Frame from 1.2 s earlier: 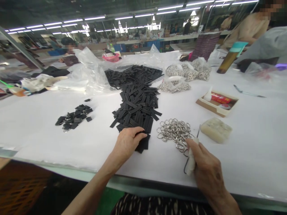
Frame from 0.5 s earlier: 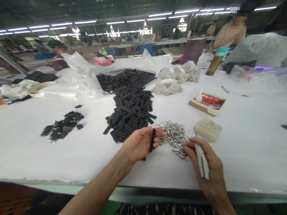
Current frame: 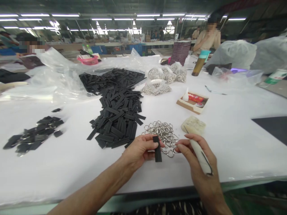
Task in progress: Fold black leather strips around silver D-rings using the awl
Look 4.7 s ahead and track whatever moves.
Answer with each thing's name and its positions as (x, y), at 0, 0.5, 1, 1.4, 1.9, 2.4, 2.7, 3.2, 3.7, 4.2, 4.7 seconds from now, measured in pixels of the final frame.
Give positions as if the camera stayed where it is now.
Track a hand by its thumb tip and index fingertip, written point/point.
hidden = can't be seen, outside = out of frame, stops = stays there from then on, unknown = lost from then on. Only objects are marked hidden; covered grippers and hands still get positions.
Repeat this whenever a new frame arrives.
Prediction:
white-handled awl: (200, 155) (195, 146) (191, 143) (192, 143) (188, 166) (176, 162) (177, 160) (184, 152) stops
black leather strip: (157, 149) (170, 156) (164, 148) (166, 143) (161, 143) (160, 139) (160, 140) (163, 138) stops
silver D-ring: (177, 148) (172, 140) (167, 140) (167, 139) (161, 140) (160, 138) (161, 142) hidden hidden hidden hidden
left hand: (161, 145)/(160, 139) (173, 150)/(174, 141) (165, 149)/(171, 150) (163, 143)/(170, 149) (164, 142)/(167, 139) (160, 139)/(162, 138) (163, 138)/(162, 142) (169, 143)/(171, 143) (167, 142)/(170, 147) (166, 142)/(170, 145) (164, 142)/(166, 150)
right hand: (182, 144)/(186, 137) (178, 136)/(183, 130) (172, 134)/(179, 128) (172, 134)/(179, 127) (173, 150)/(171, 145) (167, 152)/(162, 145) (166, 151)/(162, 143) (169, 142)/(173, 138) (168, 140)/(172, 138) (169, 142)/(171, 139) (168, 142)/(173, 140)

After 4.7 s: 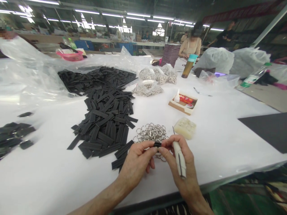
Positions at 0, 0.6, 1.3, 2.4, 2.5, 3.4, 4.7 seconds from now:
white-handled awl: (179, 156) (180, 156) (179, 157) (198, 166) (208, 165) (223, 132) (210, 141)
black leather strip: (157, 145) (158, 146) (157, 146) (157, 149) (156, 150) (171, 146) (171, 147)
left hand: (158, 148)/(160, 156) (162, 152)/(166, 150) (161, 149)/(162, 153) (161, 149)/(162, 155) (161, 149)/(163, 155) (176, 144)/(176, 152) (175, 147)/(178, 151)
right hand: (162, 147)/(167, 145) (163, 148)/(167, 148) (163, 147)/(166, 148) (176, 152)/(178, 149) (189, 154)/(186, 146) (202, 121)/(205, 131) (192, 132)/(194, 144)

